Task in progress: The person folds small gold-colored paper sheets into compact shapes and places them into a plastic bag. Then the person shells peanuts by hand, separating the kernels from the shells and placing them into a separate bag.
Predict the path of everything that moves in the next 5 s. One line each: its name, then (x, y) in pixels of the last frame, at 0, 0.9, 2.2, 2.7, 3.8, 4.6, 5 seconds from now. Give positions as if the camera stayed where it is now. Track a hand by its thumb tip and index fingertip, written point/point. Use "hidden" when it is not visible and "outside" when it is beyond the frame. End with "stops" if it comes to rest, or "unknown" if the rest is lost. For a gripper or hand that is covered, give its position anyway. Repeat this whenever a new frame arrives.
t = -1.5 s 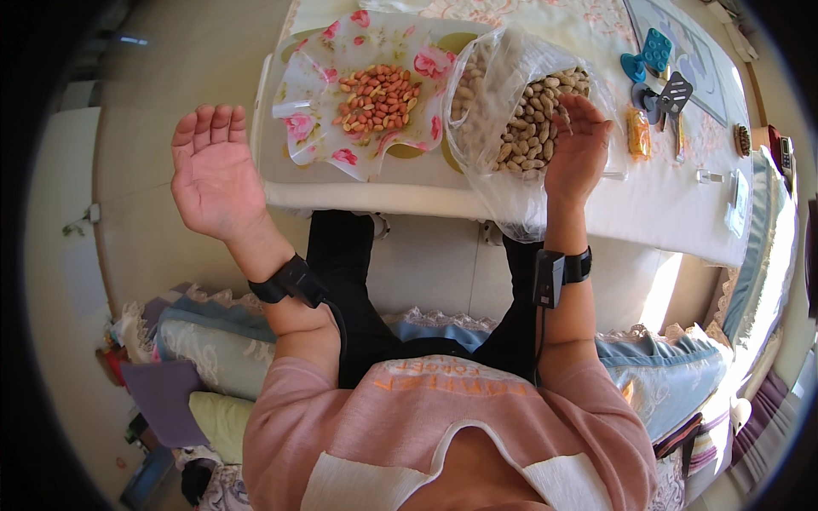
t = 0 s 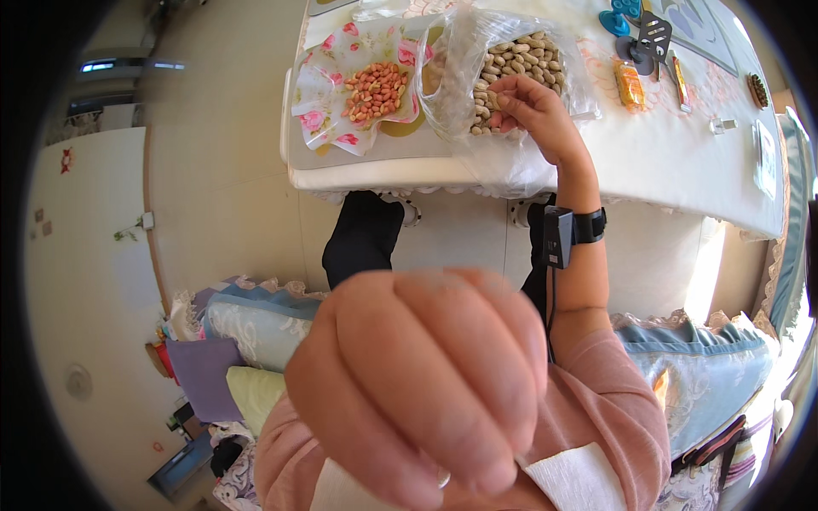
peanut pod with tan shell: (495, 101) hidden (471, 90) hidden (470, 100) (477, 99) (490, 96)
left hand: (423, 432)/(437, 430) (493, 76)/(501, 67) (472, 94)/(488, 76) (474, 92)/(497, 75) (454, 80)/(472, 63) (453, 82)/(471, 75) (467, 91)/(480, 85)
right hand: (501, 97)/(492, 90) (481, 87)/(472, 89) (478, 89)/(468, 97) (475, 89)/(464, 98) (467, 109)/(470, 95) (472, 107)/(469, 92) (478, 95)/(473, 87)

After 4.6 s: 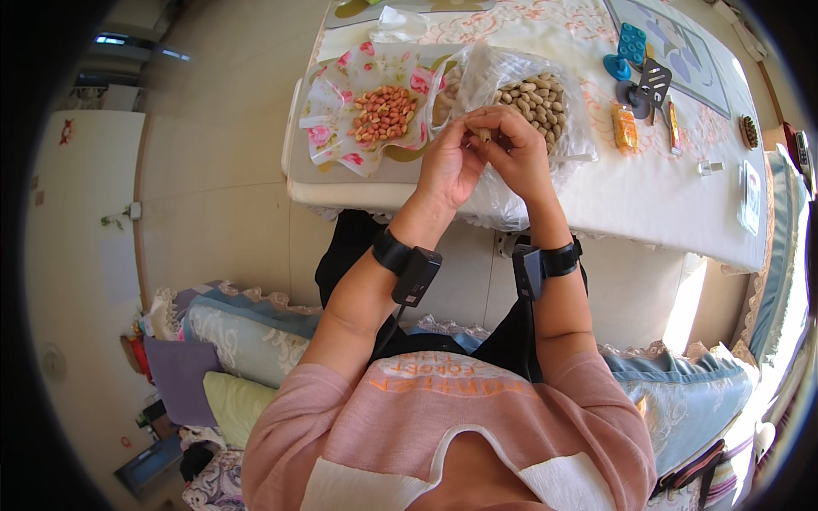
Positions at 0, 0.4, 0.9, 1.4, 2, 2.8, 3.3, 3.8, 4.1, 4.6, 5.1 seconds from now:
peanut pod with tan shell: (483, 133) (496, 132) (514, 111) (453, 150) (252, 158) hidden hidden hidden hidden hidden hidden
left hand: (461, 114)/(479, 109) (474, 124)/(487, 120) (354, 100)/(360, 87) (436, 127)/(462, 121) (229, 156)/(243, 153) (364, 333)/(378, 329) (370, 431)/(372, 401) (349, 444)/(344, 430) (350, 452)/(339, 446) (342, 453)/(337, 456) (407, 456)/(407, 459)
right hand: (477, 141)/(477, 127) (485, 130)/(481, 121) (535, 105)/(521, 98) (504, 126)/(481, 114) (487, 147)/(487, 132) (447, 254)/(443, 244) (430, 433)/(419, 415) (445, 441)/(440, 431) (410, 450)/(404, 441) (402, 459)/(398, 447) (427, 445)/(432, 441)

